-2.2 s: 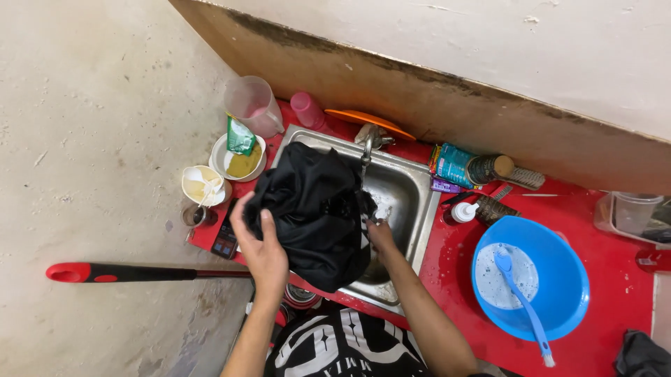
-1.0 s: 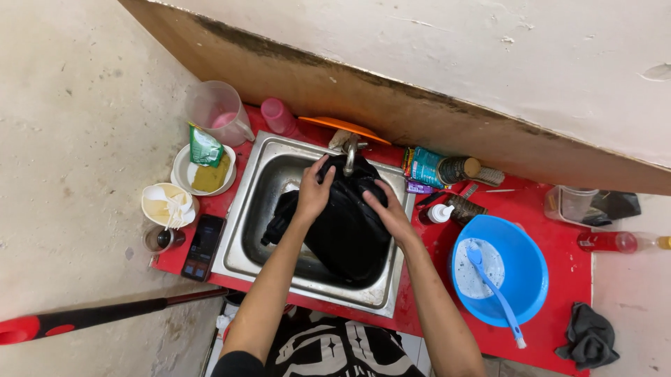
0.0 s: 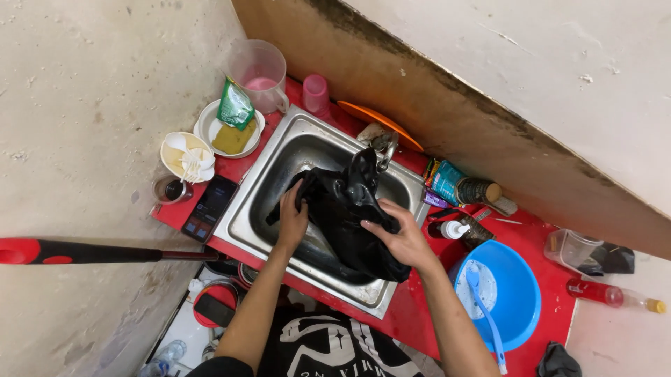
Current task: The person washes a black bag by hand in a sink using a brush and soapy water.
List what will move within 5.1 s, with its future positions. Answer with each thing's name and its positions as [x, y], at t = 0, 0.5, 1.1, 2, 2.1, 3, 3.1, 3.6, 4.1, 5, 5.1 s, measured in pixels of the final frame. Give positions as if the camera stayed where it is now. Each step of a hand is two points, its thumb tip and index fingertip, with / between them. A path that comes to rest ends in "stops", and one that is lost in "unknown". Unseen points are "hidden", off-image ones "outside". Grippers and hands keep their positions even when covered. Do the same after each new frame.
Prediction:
black bag: [344, 218] [394, 199] [392, 193] [399, 216] [399, 237] [424, 236] [410, 228] [387, 214] [347, 170] [348, 163] [347, 163]
left hand: [303, 201]/[301, 178] [368, 240]/[323, 155] [414, 236]/[389, 185] [436, 238]/[390, 115] [451, 259]/[463, 173] [477, 208]/[463, 182] [461, 186]/[443, 163] [424, 186]/[407, 170] [450, 157]/[431, 156] [453, 118]/[420, 119] [451, 121]/[421, 120]
right hand: [360, 224]/[360, 221] [414, 215]/[418, 208] [390, 210]/[417, 167] [394, 207]/[418, 186] [394, 216]/[414, 187] [376, 247]/[493, 197] [358, 253]/[457, 203] [358, 222]/[389, 201] [382, 255]/[399, 225] [376, 240]/[379, 218] [375, 238]/[380, 218]

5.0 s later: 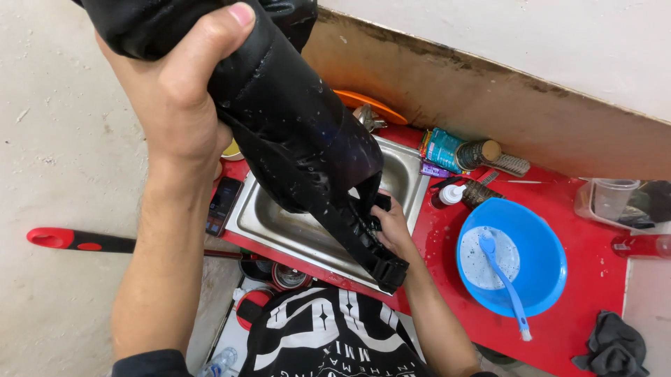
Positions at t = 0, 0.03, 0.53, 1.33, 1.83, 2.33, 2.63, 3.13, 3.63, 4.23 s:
black bag: [288, 120] [288, 121] [290, 117] [277, 108] [238, 190] [241, 188] [248, 182] [312, 161] [324, 164] [325, 165]
left hand: [241, 8]/[194, 6] [239, 11]/[192, 5] [226, 17]/[194, 29] [200, 11]/[158, 46] [219, 172]/[174, 160] [235, 180]/[185, 174] [233, 160]/[196, 155] [283, 110]/[250, 102] [311, 123]/[291, 122] [319, 136]/[303, 139]
right hand: [367, 211]/[369, 190] [366, 209]/[370, 190] [383, 177]/[375, 184] [365, 225]/[349, 215] [372, 201]/[364, 205] [355, 148]/[355, 154] [373, 154]/[362, 166] [376, 177]/[382, 174] [343, 168]/[351, 145] [330, 162]/[340, 148]

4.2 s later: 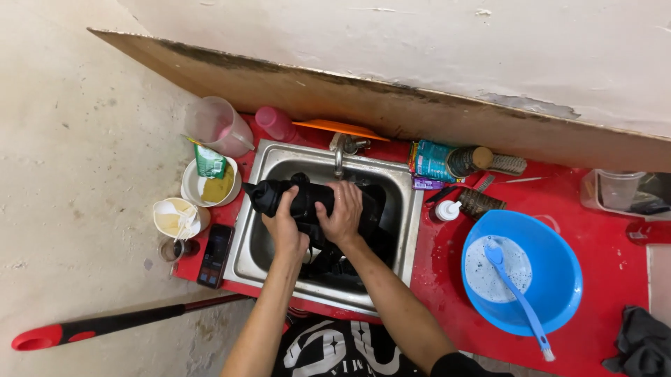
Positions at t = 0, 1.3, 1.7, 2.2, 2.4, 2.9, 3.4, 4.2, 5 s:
black bag: [311, 209] [314, 209] [326, 209] [322, 216] [327, 216] [333, 216] [326, 216] [304, 218] [317, 228]
left hand: [298, 185]/[284, 187] [283, 180]/[289, 177] [301, 189]/[307, 184] [290, 201]/[266, 184] [316, 200]/[315, 178] [347, 222]/[333, 173] [338, 219]/[322, 192] [292, 216]/[291, 172] [291, 203]/[268, 202]
right hand: [315, 207]/[325, 187] [330, 205]/[350, 189] [344, 185]/[356, 205] [329, 199]/[350, 211] [329, 187]/[345, 202] [330, 176]/[330, 190] [333, 188]/[333, 197] [330, 219]/[353, 185] [366, 224]/[376, 215]

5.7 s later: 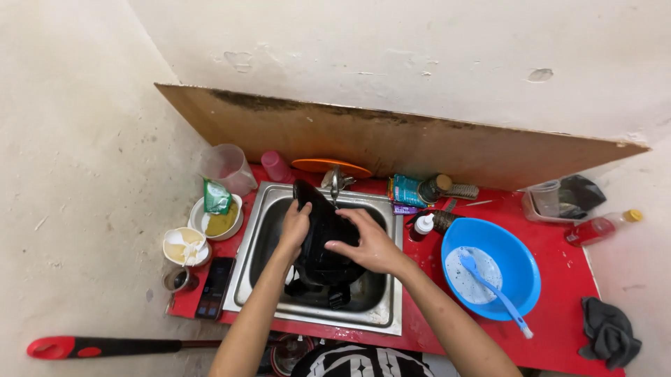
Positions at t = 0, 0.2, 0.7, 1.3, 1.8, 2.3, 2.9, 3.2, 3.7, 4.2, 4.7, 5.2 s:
black bag: [325, 241] [327, 247] [337, 239] [337, 215] [327, 198] [314, 236] [319, 240] [320, 235] [323, 241] [328, 237] [331, 238] [332, 252]
left hand: [310, 201]/[300, 200] [324, 209]/[315, 210] [315, 196]/[305, 178] [288, 153]/[300, 144] [282, 125]/[294, 125] [270, 196]/[279, 200] [283, 204]/[288, 196] [298, 202]/[302, 188] [334, 220]/[332, 195] [315, 226]/[312, 202] [325, 226]/[303, 201] [355, 216]/[348, 207]
right hand: [328, 245]/[335, 213] [321, 251]/[339, 210] [362, 206]/[356, 188] [404, 169]/[399, 157] [385, 182]/[391, 171] [385, 226]/[385, 221] [357, 224]/[353, 205] [345, 229]/[338, 211] [340, 227]/[359, 186] [339, 229]/[353, 192] [360, 225]/[368, 203] [361, 230]/[359, 218]

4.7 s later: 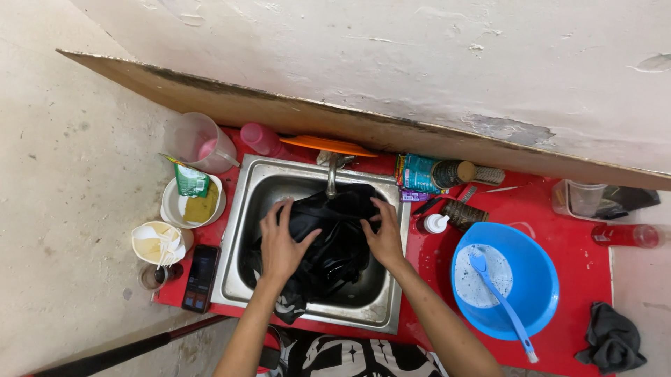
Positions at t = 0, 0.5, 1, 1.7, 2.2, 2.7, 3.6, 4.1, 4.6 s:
black bag: [325, 243] [327, 250] [323, 245] [321, 235] [316, 234] [305, 225] [293, 244] [296, 242] [301, 238]
left hand: [319, 231]/[292, 201] [355, 213]/[347, 197] [327, 210]/[313, 195] [287, 248]/[282, 230] [329, 235]/[315, 209] [275, 215]/[256, 188] [255, 193]/[252, 213] [242, 198]/[248, 218] [268, 176]/[263, 199]
right hand: [361, 223]/[372, 197] [362, 225]/[360, 208] [317, 226]/[346, 194] [357, 194]/[357, 194] [338, 212]/[347, 199] [333, 230]/[337, 214] [351, 243]/[354, 240] [370, 231]/[369, 227] [349, 224]/[354, 222]

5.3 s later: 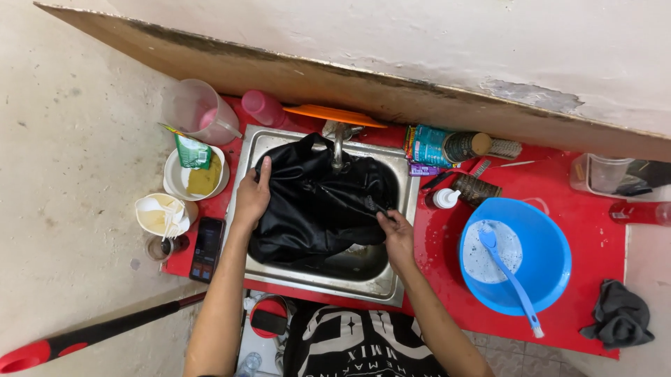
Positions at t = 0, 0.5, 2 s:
black bag: [318, 204] [337, 212] [351, 242]
left hand: [267, 158]/[259, 172] [307, 173]/[291, 158] [285, 241]/[278, 236]
right hand: [380, 214]/[382, 217] [405, 224]/[402, 220] [369, 226]/[373, 211]

